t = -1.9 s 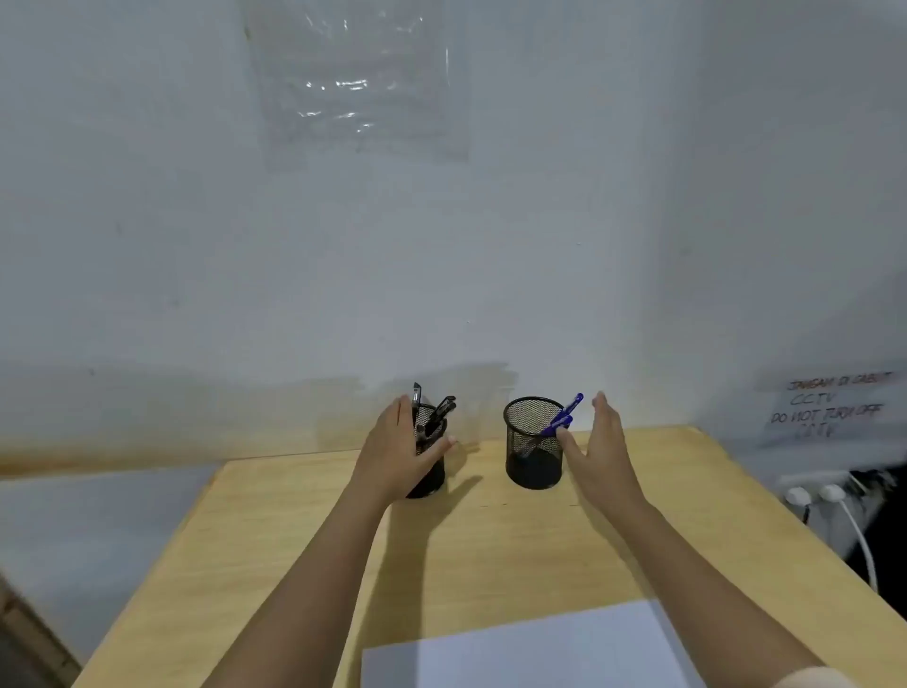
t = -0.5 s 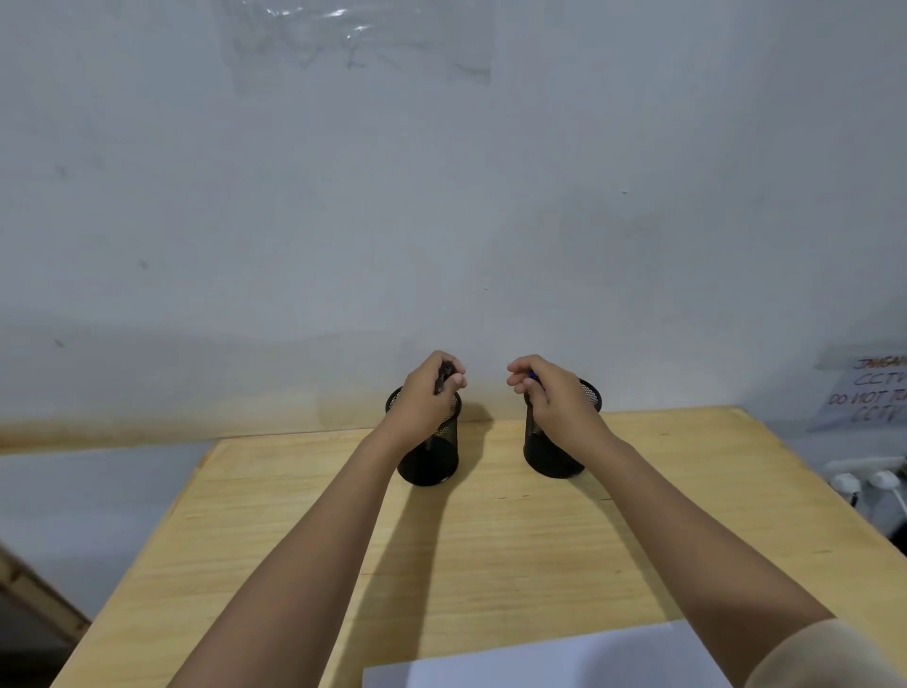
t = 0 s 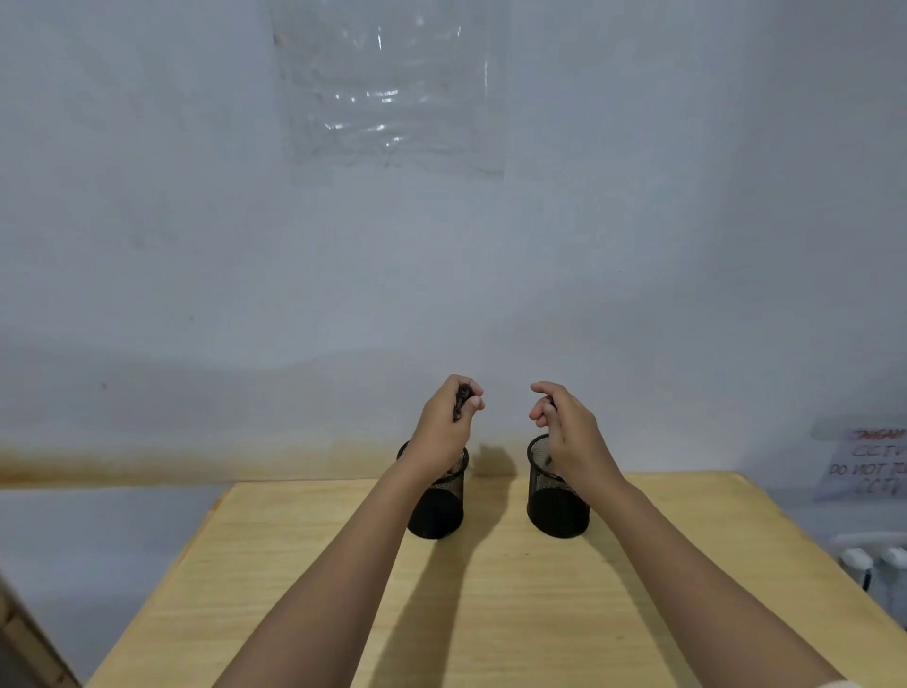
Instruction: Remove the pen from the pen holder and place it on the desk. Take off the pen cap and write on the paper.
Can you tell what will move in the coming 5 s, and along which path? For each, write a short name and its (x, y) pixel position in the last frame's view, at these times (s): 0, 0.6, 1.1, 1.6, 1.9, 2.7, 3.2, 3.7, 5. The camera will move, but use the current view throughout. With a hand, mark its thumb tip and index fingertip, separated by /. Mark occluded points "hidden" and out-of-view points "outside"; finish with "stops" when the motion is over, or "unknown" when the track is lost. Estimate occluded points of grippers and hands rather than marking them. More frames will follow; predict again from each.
black gel pen: hidden hidden hidden hidden hidden (406, 585) (435, 558) (467, 580) (493, 622)
black gel pen: (461, 401) (456, 468) (454, 534) (407, 565) (404, 575) (395, 564) stops
pair of blue pens: (551, 407) (578, 499) (540, 532) (587, 586) (584, 588) (599, 595) stops
pen cap with black clip: hidden hidden hidden hidden hidden hidden (392, 604) (410, 591) (338, 661)
left hand: (476, 394)/(482, 394) (479, 461)/(487, 460) (484, 542)/(475, 546) (482, 576)/(477, 562) (483, 597)/(479, 573) (311, 659)/(276, 599) (310, 643)/(299, 622) (392, 625)/(398, 609) outside
right hand: (553, 412)/(529, 389) (566, 448)/(538, 431) (494, 528)/(506, 524) (502, 577)/(507, 572) (515, 583)/(511, 560) (418, 601)/(409, 584) (406, 589)/(413, 577) (425, 607)/(431, 584) (433, 632)/(440, 623)

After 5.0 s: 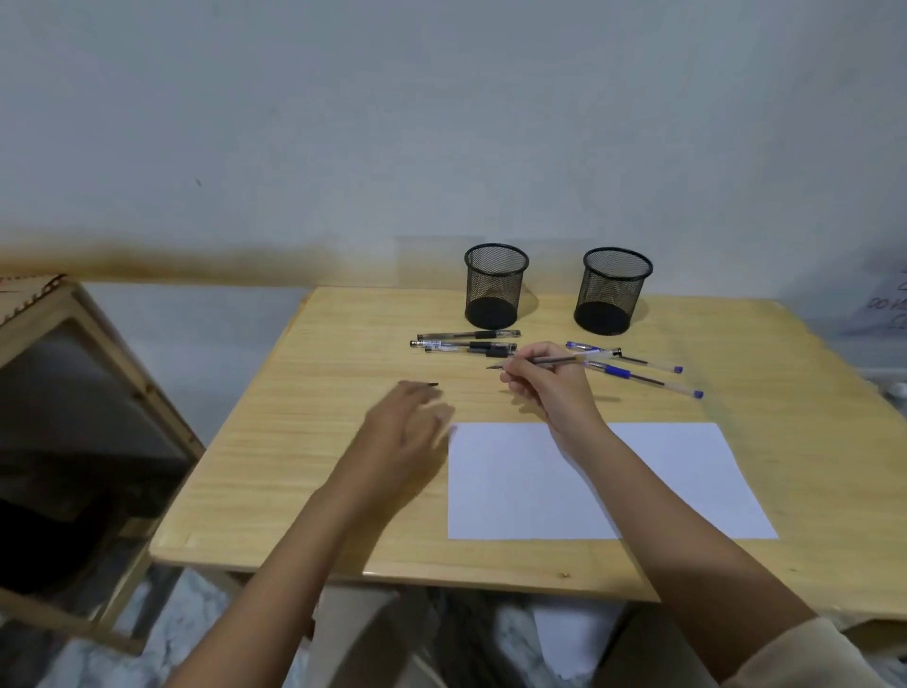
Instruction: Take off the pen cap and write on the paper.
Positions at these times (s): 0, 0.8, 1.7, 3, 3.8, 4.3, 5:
black gel pen: (553, 360) (530, 372) (523, 373) (526, 374) (550, 364) (544, 364) (588, 354)
pen cap with black clip: (428, 384) (416, 385) (416, 385) (416, 385) (416, 385) (453, 379) (518, 352)
left hand: (448, 408)/(446, 395) (478, 448)/(465, 399) (477, 446)/(465, 399) (477, 446)/(465, 400) (458, 416)/(435, 376) (441, 381)/(446, 374) (507, 358)/(515, 347)
right hand: (504, 365)/(509, 361) (484, 393)/(509, 388) (476, 399)/(498, 395) (481, 392)/(499, 390) (514, 359)/(511, 351) (508, 361)/(506, 354) (546, 354)/(542, 342)

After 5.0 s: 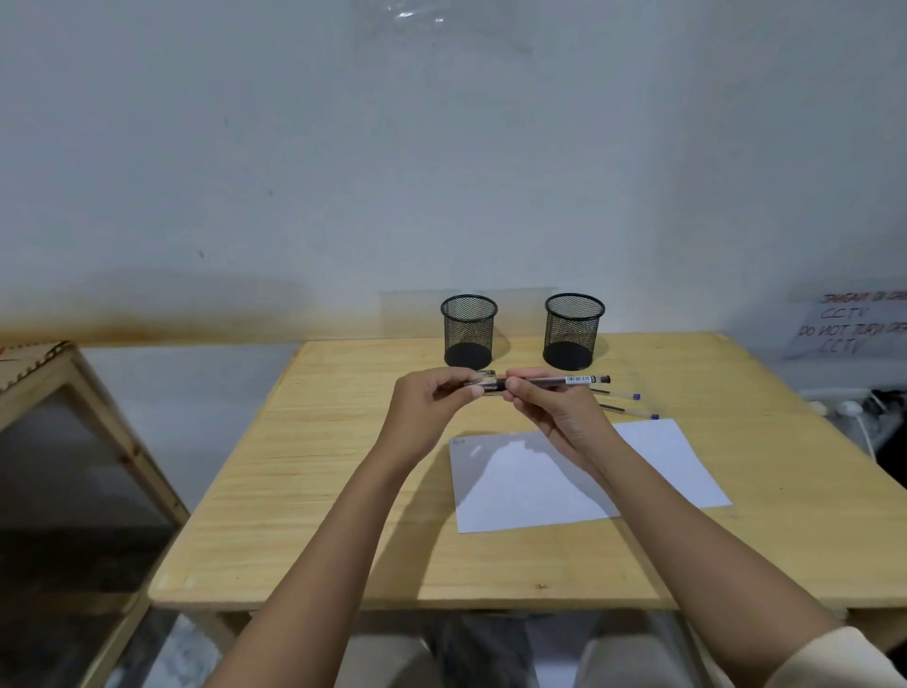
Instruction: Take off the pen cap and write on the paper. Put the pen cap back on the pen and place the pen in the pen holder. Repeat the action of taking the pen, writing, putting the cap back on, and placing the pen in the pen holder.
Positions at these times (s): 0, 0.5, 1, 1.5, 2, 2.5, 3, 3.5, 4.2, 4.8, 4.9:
black gel pen: (546, 382) (502, 356) (529, 274) (489, 311) (472, 325) stops
black gel pen: (457, 390) (457, 390) (457, 390) (457, 390) (457, 390) (444, 388) (436, 373) (479, 360) (483, 362) (539, 378) (533, 380)
pen cap with black clip: (486, 383) (454, 341) (556, 245) (498, 295) (483, 310) stops
pen cap with black clip: hidden hidden hidden hidden hidden hidden hidden (435, 373) (435, 374) (412, 402) (408, 413)
left hand: (477, 389)/(484, 379) (443, 341)/(447, 329) (458, 306)/(437, 298) (468, 317)/(460, 300) (436, 357)/(406, 338) (413, 412)/(377, 388) (412, 412)/(377, 388) (429, 379)/(435, 373) (425, 382)/(431, 370) (402, 405)/(403, 398) (403, 415)/(402, 408)
right hand: (509, 383)/(506, 373) (511, 368)/(508, 353) (502, 283)/(512, 278) (485, 300)/(486, 297) (484, 368)/(482, 355) (465, 386)/(461, 385) (462, 383)/(452, 381) (460, 376)/(470, 361) (455, 378)/(455, 363) (494, 385)/(505, 380) (490, 388)/(497, 382)

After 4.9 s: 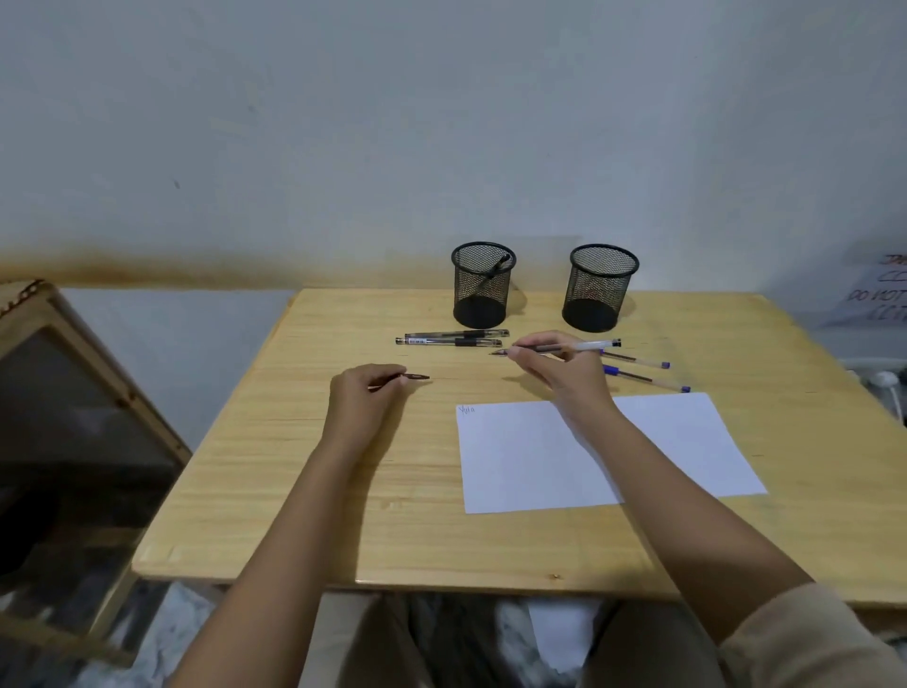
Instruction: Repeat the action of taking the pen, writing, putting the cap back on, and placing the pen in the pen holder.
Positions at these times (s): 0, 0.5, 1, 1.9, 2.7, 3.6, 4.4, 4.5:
black gel pen: (557, 348) (525, 365) (528, 375) (523, 373) (527, 375) (529, 373) (558, 353) (556, 352)
left hand: (407, 378)/(406, 370) (405, 374)/(395, 363) (468, 435)/(454, 390) (466, 434)/(455, 388) (465, 434)/(456, 388) (465, 434)/(454, 389) (419, 389)/(401, 365) (410, 383)/(401, 376)
right hand: (507, 354)/(514, 347) (472, 378)/(486, 373) (481, 399)/(507, 389) (479, 390)/(501, 388) (484, 396)/(506, 392) (490, 393)/(512, 390) (514, 354)/(515, 343) (513, 355)/(515, 345)

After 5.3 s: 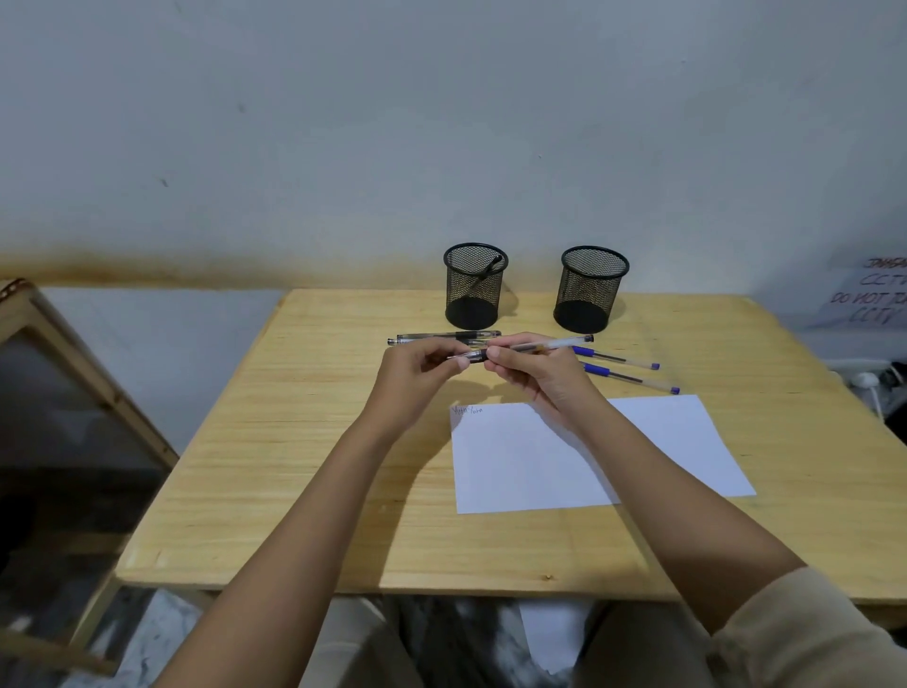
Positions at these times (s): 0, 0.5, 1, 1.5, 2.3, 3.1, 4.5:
black gel pen: (527, 348) (519, 333) (528, 257) (533, 240) (491, 270) stops
black gel pen: (418, 342) (418, 342) (418, 342) (418, 342) (418, 342) (452, 299) (471, 324)
pen cap with black clip: (471, 356) (472, 335) (534, 204) (567, 213) (503, 257) stops
pen cap with black clip: hidden hidden (481, 341) (481, 341) hidden (462, 351) (420, 337)
left hand: (464, 362)/(472, 352) (457, 344)/(463, 333) (476, 214)/(480, 212) (482, 267)/(473, 250) (427, 322)/(402, 300) (407, 363)/(379, 341) (416, 346)/(418, 331)
right hand: (490, 353)/(486, 342) (524, 332)/(519, 324) (517, 290)/(526, 277) (516, 241)/(521, 239) (478, 333)/(469, 315) (454, 318)/(453, 314) (436, 338)/(444, 328)

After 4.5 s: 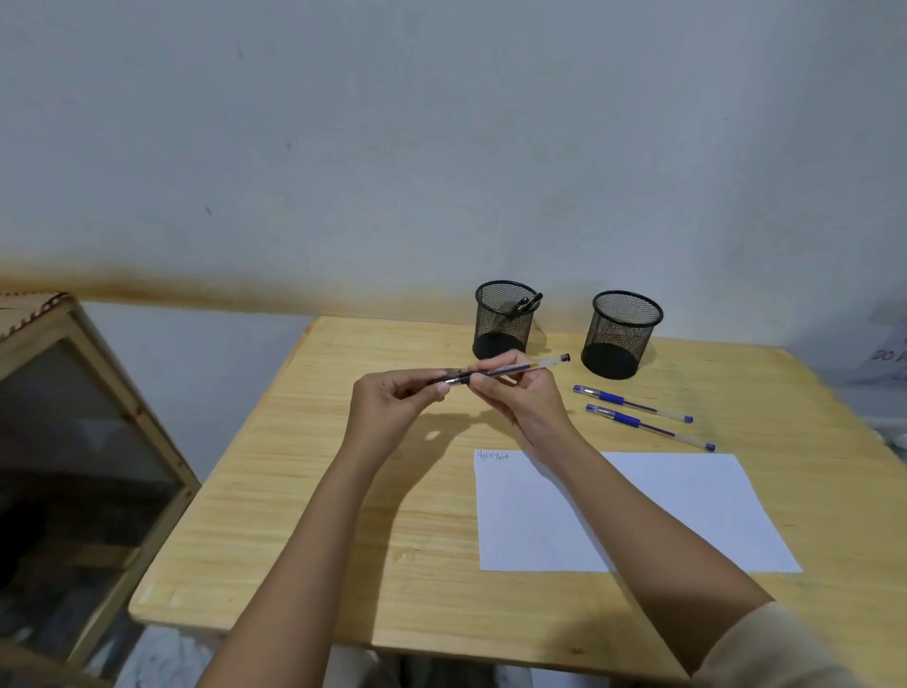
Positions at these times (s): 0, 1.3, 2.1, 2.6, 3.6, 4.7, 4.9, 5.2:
black gel pen: (503, 370) (561, 412) (557, 423) (560, 420) (567, 421) (558, 398) (555, 401) (557, 392)
pen cap with black clip: (451, 379) (429, 402) (420, 408) (420, 408) (420, 408) (481, 397) (496, 404) (500, 388)
left hand: (445, 388)/(448, 372) (443, 411)/(432, 392) (498, 475)/(488, 426) (497, 475)/(489, 426) (498, 477)/(488, 427) (473, 409)/(476, 393) (487, 415)/(491, 399) (489, 395)/(495, 378)
right hand: (467, 381)/(475, 372) (503, 416)/(521, 414) (508, 437)/(534, 439) (512, 439)/(539, 439) (520, 439)/(540, 436) (525, 393)/(521, 392) (521, 399)/(519, 396) (523, 390)/(518, 379)

